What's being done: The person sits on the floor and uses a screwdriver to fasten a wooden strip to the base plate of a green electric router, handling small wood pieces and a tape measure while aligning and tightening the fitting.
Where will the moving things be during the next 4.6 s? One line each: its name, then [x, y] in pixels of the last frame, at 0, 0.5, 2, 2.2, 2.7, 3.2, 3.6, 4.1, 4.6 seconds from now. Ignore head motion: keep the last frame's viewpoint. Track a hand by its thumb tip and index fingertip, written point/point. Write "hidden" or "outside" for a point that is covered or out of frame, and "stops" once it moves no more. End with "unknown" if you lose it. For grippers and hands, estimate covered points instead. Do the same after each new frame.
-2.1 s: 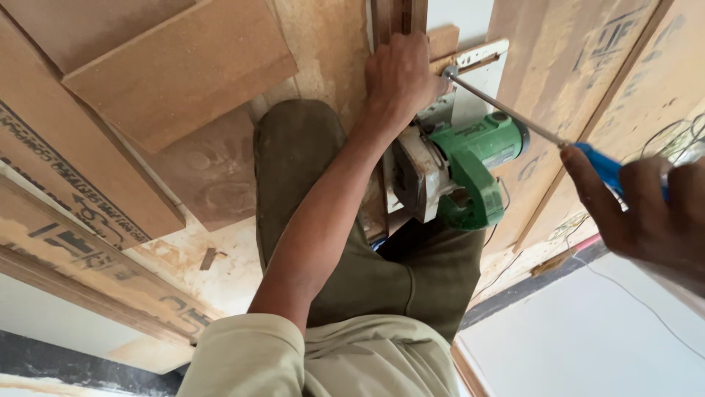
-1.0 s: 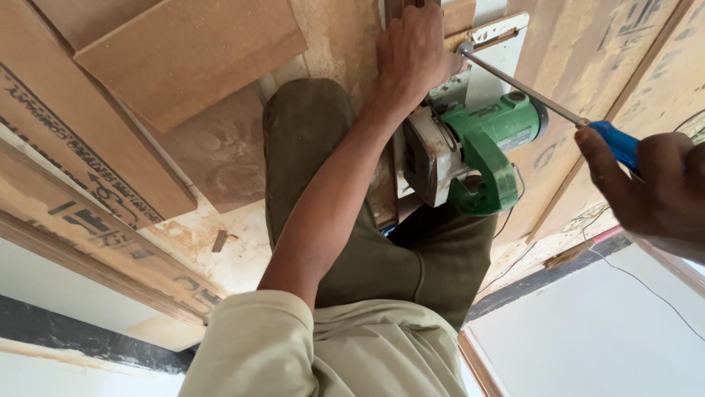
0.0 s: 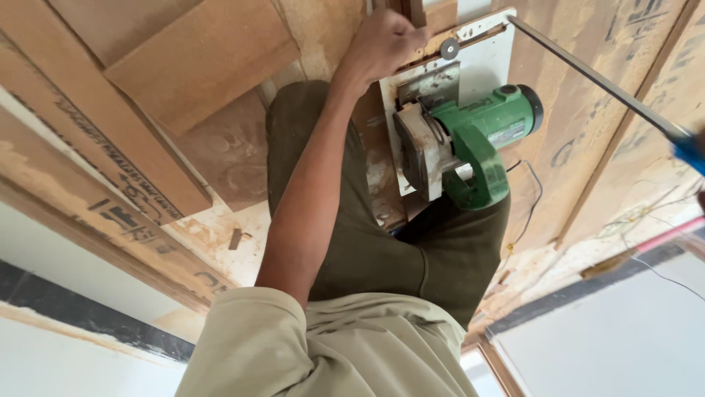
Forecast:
blue-handled screwdriver: [650, 116] [495, 305] [428, 323] [423, 299] [433, 288] [436, 292] [500, 261] [512, 202] [512, 202]
small metal screw: hidden hidden [409, 228] [417, 232] [402, 205] hidden hidden hidden hidden
left hand: [432, 42]/[407, 51] [388, 136]/[364, 109] [417, 237]/[412, 232] [416, 236]/[415, 229] [405, 201]/[404, 197] [393, 180]/[397, 167] [426, 157]/[428, 148] [440, 164]/[435, 160] [442, 158]/[448, 152]
right hand: [625, 184]/[631, 144] [474, 331]/[482, 325] [401, 341]/[397, 346] [405, 331]/[401, 336] [424, 318]/[421, 323] [419, 319]/[415, 321] [469, 268]/[467, 276] [467, 188]/[479, 186] [470, 192]/[474, 186]

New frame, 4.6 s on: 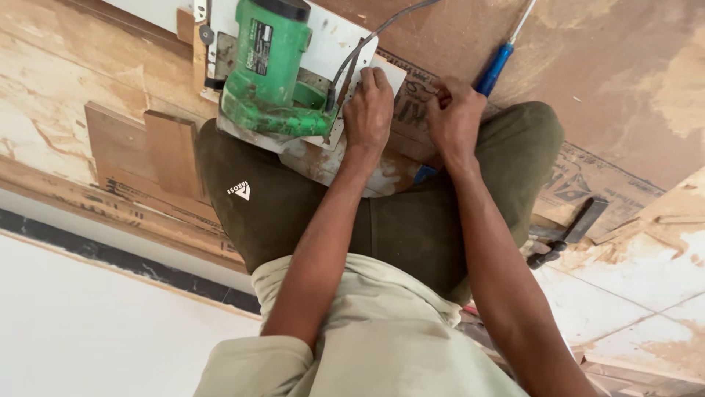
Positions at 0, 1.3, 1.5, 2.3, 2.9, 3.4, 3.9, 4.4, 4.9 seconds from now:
small metal screw: hidden [392, 157] [392, 158] [331, 144] [340, 139] [331, 131] [328, 131] [327, 134] [333, 127]
left hand: [378, 77]/[376, 67] [387, 154]/[388, 145] [387, 157]/[390, 147] [332, 136]/[335, 128] [343, 125]/[347, 118] [334, 115]/[338, 107] stops
right hand: [431, 86]/[431, 74] [399, 162]/[399, 156] [397, 161]/[396, 156] [330, 116]/[326, 74] [343, 108]/[345, 75] [350, 96]/[354, 61] unknown

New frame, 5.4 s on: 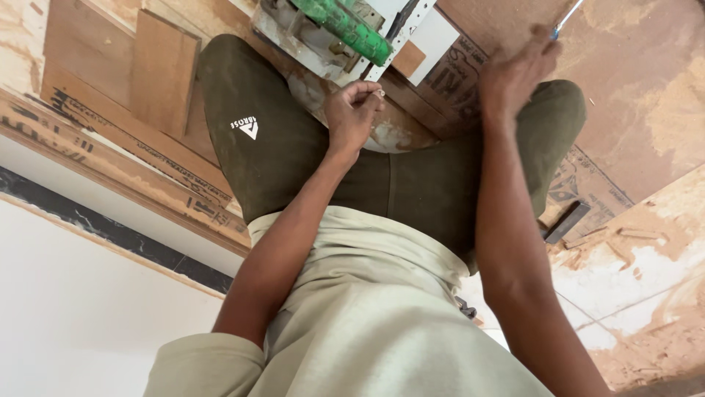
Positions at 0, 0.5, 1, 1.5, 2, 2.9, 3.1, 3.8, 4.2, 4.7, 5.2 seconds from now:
blue-handled screwdriver: [567, 17] [567, 17] [567, 17] [567, 17] [567, 17] [480, 187] [458, 184] [456, 185] [456, 183] [445, 134] [441, 112]
small metal screw: [380, 94] [403, 110] [378, 110] [386, 116] [392, 124] [418, 83] [421, 83] [423, 85] [428, 88] [410, 71] [419, 84]
left hand: [387, 82]/[389, 76] [400, 102]/[397, 99] [378, 90]/[380, 95] [391, 97]/[385, 98] [392, 112]/[387, 106] [412, 84]/[415, 77] [411, 85]/[417, 76] [417, 87]/[421, 80] [422, 89]/[425, 79] [405, 76]/[401, 59] [408, 117]/[410, 102]
right hand: [490, 19]/outside [523, 32]/[561, 14] [398, 52]/[412, 21] [401, 7]/[420, 10] [455, 14]/[469, 11] [490, 229]/[503, 204] [476, 233]/[482, 212] [470, 227]/[474, 209] [471, 224]/[477, 203] [467, 181]/[462, 157] [463, 174]/[454, 139]

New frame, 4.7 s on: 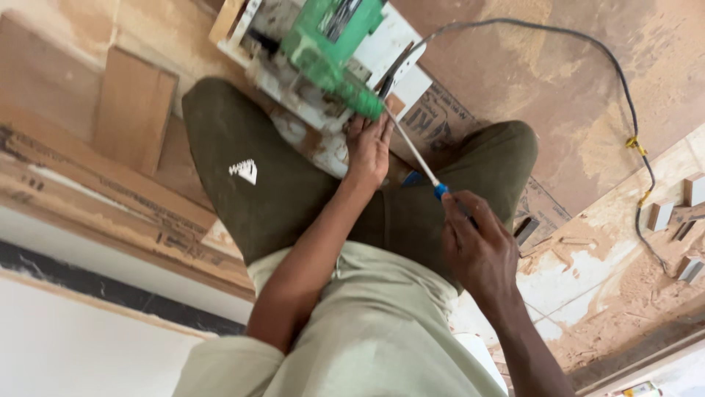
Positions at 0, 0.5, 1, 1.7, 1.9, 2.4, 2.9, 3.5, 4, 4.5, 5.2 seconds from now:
blue-handled screwdriver: [432, 179] [428, 158] [432, 162] [432, 170] [427, 167] [414, 117] [394, 104] [425, 128] [472, 128] [454, 118] [459, 147]
small metal screw: [383, 105] [392, 118] [405, 128] [410, 130] [411, 133] [358, 63] hidden hidden hidden hidden hidden
left hand: [382, 113]/[377, 96] [384, 148]/[384, 134] [395, 167]/[403, 163] [398, 169]/[407, 166] [398, 173]/[405, 171] [487, 161]/[489, 113] [484, 124]/[450, 138] [491, 162]/[481, 152] [442, 174]/[428, 128] [427, 114]/[424, 110] [420, 151]/[413, 139]
right hand: [450, 217]/[445, 196] [451, 216]/[442, 185] [464, 222]/[454, 192] [467, 229]/[454, 200] [462, 226]/[448, 197] [437, 127]/[457, 126] [407, 80]/[426, 81] [441, 157]/[448, 119] [520, 172]/[509, 136] [499, 157]/[506, 128] [493, 169]/[496, 163]

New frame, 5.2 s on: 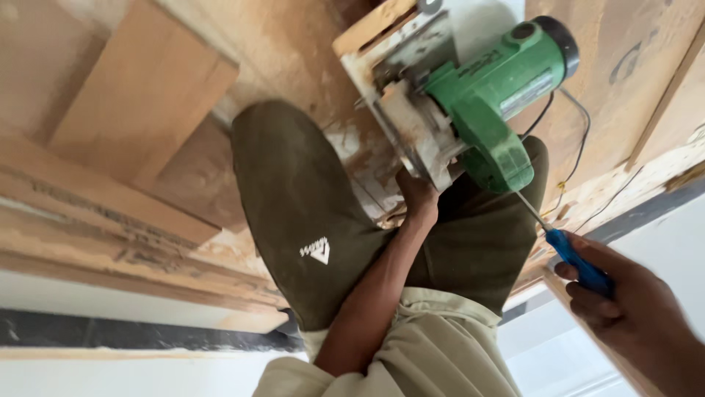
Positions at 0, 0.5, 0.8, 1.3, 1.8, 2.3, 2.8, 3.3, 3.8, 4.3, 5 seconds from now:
blue-handled screwdriver: [542, 224] [511, 242] [506, 235] [502, 253] [501, 255] [508, 238] [484, 249] [486, 244] [479, 232] [479, 227] [457, 176]
left hand: [431, 167]/[422, 150] [410, 197]/[405, 188] [398, 203]/[393, 195] [407, 199]/[404, 191] [426, 185]/[431, 170] [451, 193]/[441, 171] [435, 205]/[432, 193] [432, 209]/[430, 201] [438, 205]/[438, 198] [433, 206]/[435, 202] [435, 190]/[439, 189]
right hand: [571, 254]/[557, 238] [540, 293]/[541, 269] [542, 283]/[537, 256] [543, 300]/[536, 278] [535, 303]/[532, 282] [508, 200]/[490, 196] [463, 160]/[457, 166] [466, 165]/[473, 163] [461, 164]/[467, 155] [463, 163]/[469, 154] [462, 156]/[465, 144]

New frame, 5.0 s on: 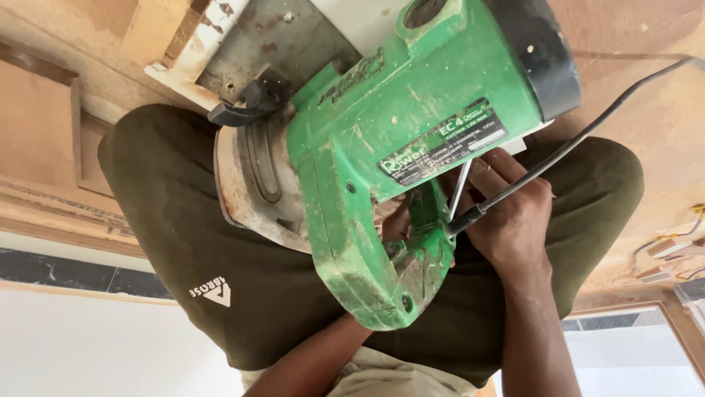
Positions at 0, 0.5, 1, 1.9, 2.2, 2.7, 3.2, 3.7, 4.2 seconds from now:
blue-handled screwdriver: [456, 198] [463, 199] [467, 203] [476, 209] [475, 210] [475, 210] [488, 242] [533, 318] [533, 288]
left hand: [415, 216]/[428, 212] [409, 232]/[423, 233] [415, 223]/[430, 228] [422, 226]/[436, 237] [419, 227]/[434, 241] [418, 231]/[433, 249] [484, 267]/[488, 285] [451, 191]/[461, 172] [429, 97]/[399, 95]
right hand: [455, 177]/[457, 163] [455, 177]/[461, 166] [475, 179]/[472, 178] [477, 182]/[478, 178] [480, 182]/[483, 184] [488, 172]/[493, 176] [483, 332]/[521, 302] [546, 380]/[574, 373] [533, 340]/[556, 317]

